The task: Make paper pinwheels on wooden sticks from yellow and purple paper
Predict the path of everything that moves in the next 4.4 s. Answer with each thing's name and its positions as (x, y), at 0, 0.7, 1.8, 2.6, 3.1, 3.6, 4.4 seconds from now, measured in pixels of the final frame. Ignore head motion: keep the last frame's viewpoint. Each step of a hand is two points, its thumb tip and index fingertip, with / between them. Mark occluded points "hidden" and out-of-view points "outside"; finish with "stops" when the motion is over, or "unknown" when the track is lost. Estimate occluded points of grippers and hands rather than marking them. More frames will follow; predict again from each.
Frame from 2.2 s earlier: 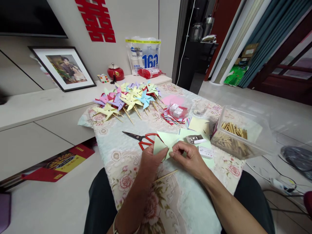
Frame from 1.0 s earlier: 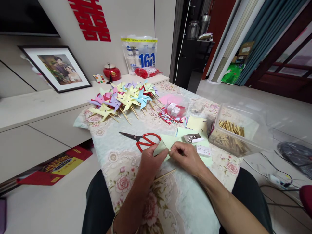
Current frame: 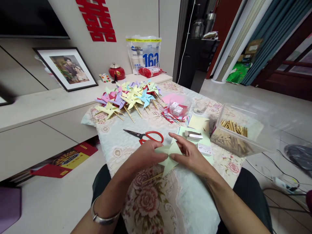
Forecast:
pale yellow-green paper pinwheel: (169, 155) (173, 148) (165, 144) (163, 143) (166, 145) stops
left hand: (168, 158)/(167, 158) (163, 137)/(169, 142) (168, 146)/(167, 141) (168, 148)/(166, 144) (170, 151)/(169, 147) stops
right hand: (171, 156)/(168, 134) (176, 148)/(177, 128) (177, 145)/(178, 131) (171, 154)/(169, 157) (171, 153)/(172, 157) (172, 153)/(173, 157) (173, 153)/(174, 158)

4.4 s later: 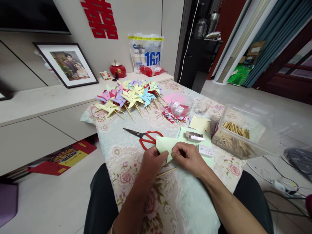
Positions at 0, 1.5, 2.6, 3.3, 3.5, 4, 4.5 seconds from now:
pale yellow-green paper pinwheel: (167, 146) (172, 157) (177, 150) (168, 148) (166, 148) (165, 150) (167, 152)
left hand: (171, 153)/(171, 149) (171, 163)/(172, 163) (180, 155)/(177, 148) (169, 148)/(169, 145) (168, 148)/(167, 147) (169, 150)/(168, 149) (172, 153)/(170, 151)
right hand: (174, 154)/(175, 159) (176, 154)/(173, 133) (179, 151)/(178, 129) (179, 148)/(178, 136) (177, 153)/(171, 153) (173, 157)/(173, 160) (175, 154)/(175, 159)

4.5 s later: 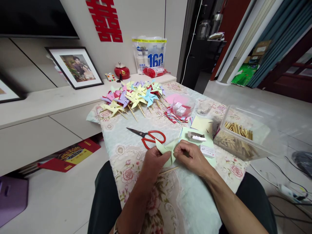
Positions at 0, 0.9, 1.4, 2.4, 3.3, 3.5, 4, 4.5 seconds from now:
pale yellow-green paper pinwheel: (168, 151) (169, 151) (169, 150) (174, 158) (177, 146) (176, 147) (168, 149) (167, 149)
left hand: (174, 152)/(172, 150) (174, 153)/(173, 151) (172, 154)/(171, 152) (171, 162)/(172, 164) (182, 152)/(178, 146) (181, 149)/(177, 146) (170, 147)/(169, 144) (169, 148)/(169, 145)
right hand: (176, 154)/(177, 158) (177, 153)/(179, 158) (176, 150)/(177, 153) (176, 161)/(169, 138) (180, 148)/(181, 129) (179, 148)/(180, 130) (180, 149)/(177, 137) (178, 154)/(171, 152)

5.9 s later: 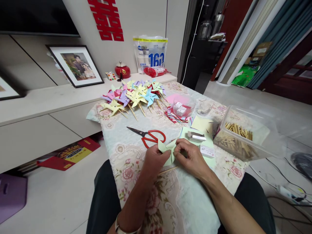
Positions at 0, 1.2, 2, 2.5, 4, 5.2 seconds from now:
right hand: (177, 152)/(176, 156) (184, 151)/(180, 148) (203, 142)/(198, 143) (213, 137)/(207, 142) unknown

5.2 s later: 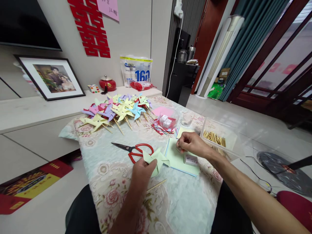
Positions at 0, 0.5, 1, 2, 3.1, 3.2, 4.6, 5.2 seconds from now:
small metal thumbtack: (177, 144) (169, 164) (164, 163) (161, 161) (162, 162) (162, 162) hidden hidden
right hand: (182, 144)/(181, 146) (171, 169)/(170, 163) (166, 167)/(165, 168) (163, 160)/(162, 163) (164, 160)/(164, 164) (164, 160)/(164, 164) (162, 160)/(167, 157) (162, 160)/(167, 156)

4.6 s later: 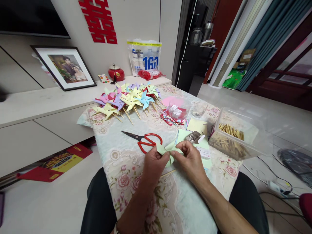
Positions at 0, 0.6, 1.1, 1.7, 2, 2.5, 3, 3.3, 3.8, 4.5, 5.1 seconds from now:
pale yellow-green paper pinwheel: (169, 150) (169, 150) (170, 150) (171, 150) (171, 149) (171, 154) (185, 153) (190, 151) (195, 166) (189, 134) (182, 137)
wooden stick: (168, 173) (168, 173) (168, 173) (168, 173) (168, 173) (168, 173) (168, 173) (169, 167) (172, 157) (173, 127) (170, 130)
left hand: (173, 152)/(170, 148) (172, 152)/(170, 148) (173, 152)/(171, 148) (175, 152)/(172, 147) (174, 152)/(172, 147) (176, 156)/(174, 150) (167, 154)/(166, 156) (164, 177)/(169, 176) (173, 159)/(170, 161) (174, 128)/(172, 126) (170, 132)/(170, 129)
right hand: (171, 151)/(177, 148) (171, 151)/(177, 148) (172, 151)/(177, 147) (173, 150)/(179, 135) (175, 149)/(181, 133) (173, 155)/(173, 156) (187, 151)/(183, 147) (193, 148)/(189, 148) (197, 162)/(192, 159) (187, 134)/(183, 137) (187, 133)/(180, 135)

